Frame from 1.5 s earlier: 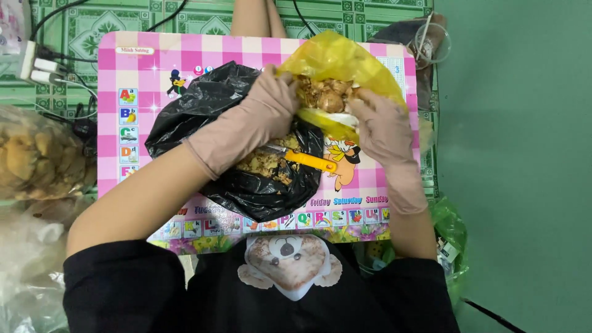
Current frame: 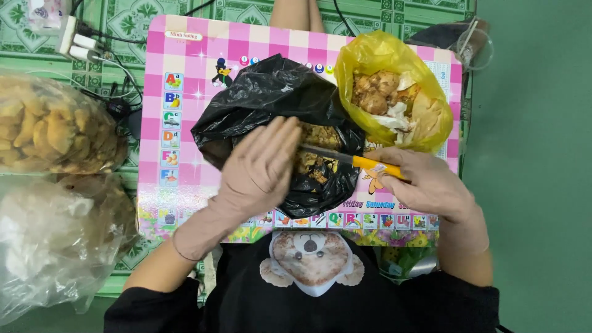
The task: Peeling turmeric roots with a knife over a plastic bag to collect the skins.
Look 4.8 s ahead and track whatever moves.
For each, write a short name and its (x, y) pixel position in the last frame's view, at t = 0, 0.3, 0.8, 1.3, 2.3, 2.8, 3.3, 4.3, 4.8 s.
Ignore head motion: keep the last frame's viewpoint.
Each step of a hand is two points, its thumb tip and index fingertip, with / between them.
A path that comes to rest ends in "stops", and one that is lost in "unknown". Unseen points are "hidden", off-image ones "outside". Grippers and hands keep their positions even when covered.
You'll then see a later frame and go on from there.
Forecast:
knife with orange handle: (356, 161) (340, 160) (383, 156) (351, 107) (354, 94) (416, 141) (426, 166) (408, 167) (424, 169)
black plastic bag of peels: (279, 134) (279, 134) (279, 134) (283, 139) (285, 127) (291, 129) (285, 130) stops
large knobby turmeric root: (375, 93) (375, 93) (375, 93) (375, 93) (375, 93) (375, 93) (375, 93) (394, 85) (399, 82)
left hand: (284, 162)/(303, 131) (311, 166)/(336, 142) (288, 169)/(296, 151) (278, 94)/(306, 71) (285, 121)/(285, 121) (333, 144)/(331, 121) (345, 123)/(354, 110) (382, 90)/(366, 76) (389, 71)/(380, 66)
right hand: (387, 177)/(371, 154) (379, 175)/(356, 154) (402, 184)/(396, 162) (347, 135)/(338, 128) (345, 128)/(341, 99) (416, 152)/(423, 152) (432, 186)/(441, 177) (423, 192)/(425, 173) (437, 188)/(443, 172)

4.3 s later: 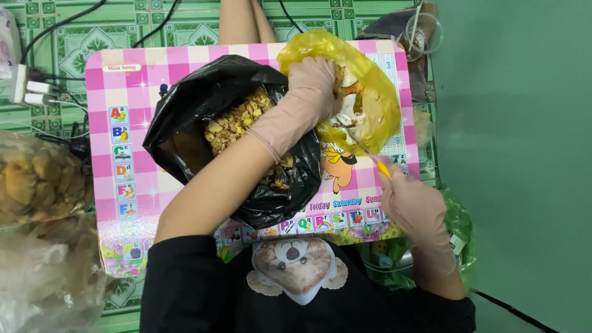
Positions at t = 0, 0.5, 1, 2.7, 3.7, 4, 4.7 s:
knife with orange handle: (374, 159) (386, 159) (389, 155) (382, 144) (401, 143) (397, 144) (389, 138)
yellow plastic bag: (346, 93) (346, 93) (346, 93) (325, 94) (337, 97) stops
large knobby turmeric root: (335, 83) (338, 79) (346, 81) (338, 104) (347, 107) (351, 96) (337, 94)
left hand: (335, 90)/(317, 79) (336, 71)/(326, 67) (347, 64)/(336, 48) (278, 109)/(272, 77) (340, 117)/(343, 95) (350, 97)/(355, 73) (322, 100)/(314, 83)
right hand: (391, 181)/(390, 162) (399, 175)/(402, 158) (395, 162)/(397, 148) (394, 152)/(397, 133) (413, 160)/(420, 141) (412, 160)/(416, 141) (401, 156)/(404, 137)

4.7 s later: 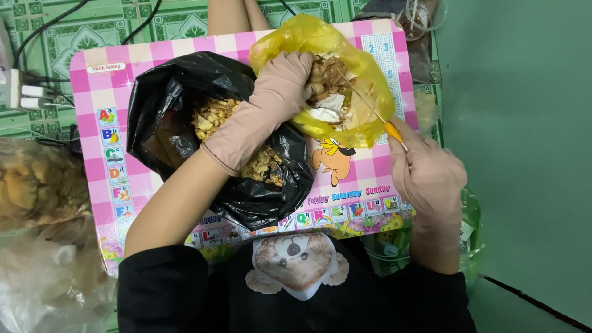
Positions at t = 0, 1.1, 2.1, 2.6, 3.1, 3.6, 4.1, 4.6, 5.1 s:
knife with orange handle: (382, 119) (350, 104) (348, 109) (362, 103) (364, 126) (367, 118) (361, 120) (352, 117) (365, 121)
large knobby turmeric root: (326, 76) (329, 78) (319, 80) (321, 61) (321, 73) (321, 73) (321, 73) (318, 74) (323, 74)
left hand: (314, 84)/(304, 66) (307, 87)/(307, 64) (308, 84)/(301, 62) (313, 64)/(310, 41) (311, 71)/(301, 58) (313, 72)/(302, 67) (304, 73)/(297, 66) (306, 71)/(299, 71) (310, 72)/(303, 74)
right hand: (396, 138)/(398, 116) (365, 138)/(363, 103) (359, 141)/(357, 103) (381, 131)/(376, 103) (380, 144)/(370, 113) (386, 136)/(379, 120) (376, 140)/(365, 107) (367, 141)/(359, 111) (402, 143)/(383, 118)

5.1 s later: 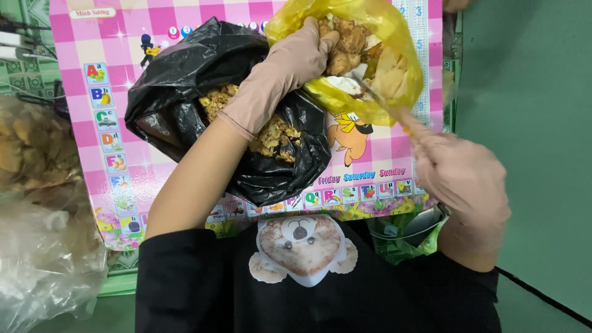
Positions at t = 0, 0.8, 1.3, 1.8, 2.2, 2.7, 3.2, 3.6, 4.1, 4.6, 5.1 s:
knife with orange handle: (388, 107) (399, 108) (380, 105) (375, 101) (366, 100) (394, 76) (386, 58) (382, 55) (373, 45) (377, 61) (371, 80)
left hand: (325, 41)/(315, 42) (327, 37)/(317, 38) (324, 37)/(312, 37) (329, 35)/(313, 34) (324, 35)/(311, 34) (326, 34)/(310, 33) (328, 35)/(309, 37) (325, 33)/(306, 34) (325, 31)/(306, 31) (325, 28)/(309, 27) (327, 28)/(308, 27)
right hand: (429, 136)/(410, 105) (426, 134)/(424, 129) (400, 124)/(391, 93) (389, 129)/(386, 98) (376, 133)/(378, 101) (417, 93)/(396, 74) (429, 69)/(393, 56) (426, 66)/(392, 55) (397, 47)/(380, 39) (400, 64)/(380, 50) (387, 91)/(375, 69)

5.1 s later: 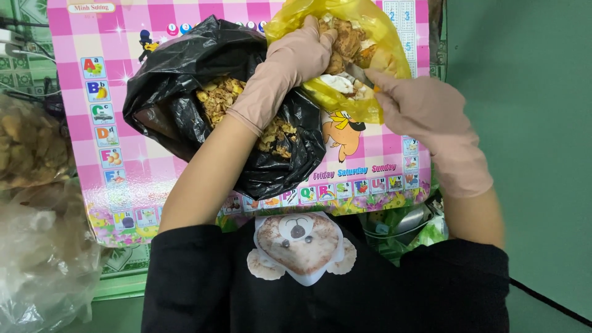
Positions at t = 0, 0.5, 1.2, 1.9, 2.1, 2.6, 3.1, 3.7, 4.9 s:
knife with orange handle: (370, 83) (366, 90) (356, 97) (358, 99) (364, 106) (392, 100) (403, 99) (410, 95) (398, 96)
large knobby turmeric root: (341, 44) (342, 47) (344, 50) (339, 44) (340, 46) (334, 47) (319, 45) stops
small turmeric piece: hidden hidden hidden hidden hidden hidden hidden (356, 28) (237, 105)
left hand: (328, 34)/(309, 32) (328, 33)/(310, 29) (328, 28)/(307, 34) (317, 27)/(319, 16) (317, 31)/(319, 23) (317, 28)/(295, 35) (350, 43)/(350, 21) (364, 27)/(373, 19) (245, 116)/(240, 116)
right hand: (385, 94)/(374, 73) (379, 103)/(371, 79) (363, 121)/(362, 89) (370, 128)/(365, 97) (377, 130)/(373, 103) (403, 123)/(404, 99) (412, 120)/(415, 120) (419, 120)/(421, 94) (409, 121)/(409, 95)

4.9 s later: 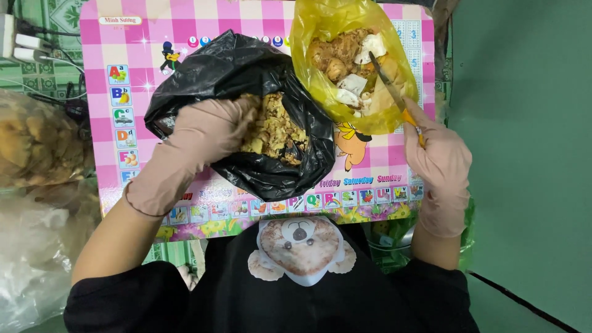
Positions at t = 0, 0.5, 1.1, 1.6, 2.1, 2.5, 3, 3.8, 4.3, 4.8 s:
knife with orange handle: (401, 104) (402, 105) (398, 105) (405, 105) (403, 107) (398, 108) (378, 103) (357, 89) (360, 94) (364, 102)
large knobby turmeric root: (333, 56) (333, 56) (349, 49) (349, 45) (354, 52) (352, 48) (352, 52) (351, 53) (351, 57) (353, 58)
left hand: (257, 119)/(251, 120) (258, 111)/(242, 109) (335, 49)/(327, 49) (323, 61)/(323, 36) (333, 59)/(348, 29) (331, 56)/(345, 17) (345, 65)/(342, 30) (330, 68)/(324, 51) (334, 55)/(333, 59) (342, 69)/(334, 57)
right hand: (412, 127)/(411, 103) (413, 128)/(412, 102) (409, 128)/(410, 102) (416, 125)/(416, 100) (413, 126)/(414, 100) (405, 132)/(411, 100) (385, 131)/(387, 95) (362, 119)/(366, 83) (366, 121)/(368, 84) (374, 133)/(375, 97)

